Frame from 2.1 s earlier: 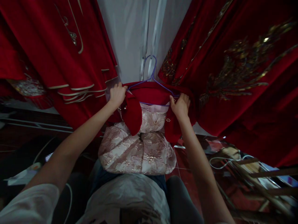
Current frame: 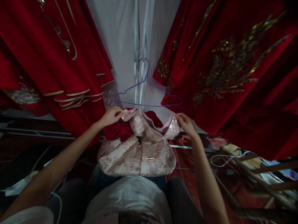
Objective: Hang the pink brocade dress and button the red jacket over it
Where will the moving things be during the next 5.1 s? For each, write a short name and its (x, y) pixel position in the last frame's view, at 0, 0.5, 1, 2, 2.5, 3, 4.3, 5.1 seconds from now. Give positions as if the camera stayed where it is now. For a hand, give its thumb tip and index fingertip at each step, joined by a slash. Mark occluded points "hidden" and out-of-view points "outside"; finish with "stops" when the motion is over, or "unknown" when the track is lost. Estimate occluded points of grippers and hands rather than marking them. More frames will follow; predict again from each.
red cropped jacket: (120, 129) (120, 129) (120, 129) (120, 129) (120, 129) (120, 129) (120, 129) (114, 128)
left hand: (123, 113)/(124, 115) (145, 117)/(145, 118) (143, 119)/(144, 120) (142, 117)/(142, 119) (141, 117)/(142, 119) (143, 117)/(143, 120) (107, 102)/(109, 103) (119, 118)/(117, 109)
right hand: (176, 116)/(175, 118) (191, 110)/(188, 110) (192, 106)/(190, 106) unknown

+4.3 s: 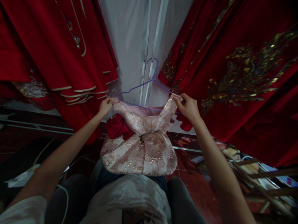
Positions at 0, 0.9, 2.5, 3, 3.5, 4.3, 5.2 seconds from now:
red cropped jacket: (118, 127) (121, 127) (132, 110) (131, 109) (135, 106) (140, 108) (140, 113)
pink brocade dress: (142, 139) (143, 140) (145, 143) (142, 155) stops
left hand: (113, 101)/(114, 101) (123, 117)/(122, 107) (139, 86)/(138, 87) (134, 89)/(133, 92) (136, 91)/(134, 93) (138, 96)/(137, 95) (148, 109)/(145, 109)
right hand: (175, 97)/(178, 101) (173, 98)/(172, 100) (173, 93)/(176, 103) (150, 93)/(150, 91) (157, 95)/(157, 93) (172, 109)/(176, 106) (153, 110)/(159, 105)

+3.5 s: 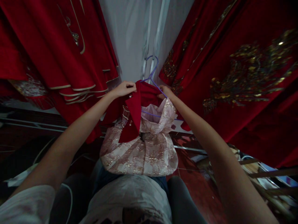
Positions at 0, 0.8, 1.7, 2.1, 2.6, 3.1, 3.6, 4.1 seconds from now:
red cropped jacket: (135, 106) (140, 108) (141, 113) (143, 114) (144, 115) (144, 115) (144, 115) (145, 113)
left hand: (137, 90)/(134, 92) (139, 95)/(138, 94) (149, 109)/(146, 109) (147, 109)/(143, 107) (148, 109)/(146, 109) (149, 113)/(148, 110) (148, 112)/(148, 111) (151, 112)/(150, 110)
right hand: (157, 95)/(158, 92) (173, 108)/(177, 106) (154, 110)/(161, 105) (150, 114)/(151, 111) (151, 108)/(151, 107) (152, 109)/(151, 107) (152, 110)/(153, 107) (158, 115)/(158, 111)

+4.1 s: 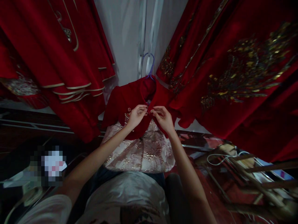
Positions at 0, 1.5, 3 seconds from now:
right hand: (154, 112)/(154, 109) (148, 107)/(149, 104) (150, 105)/(149, 103)

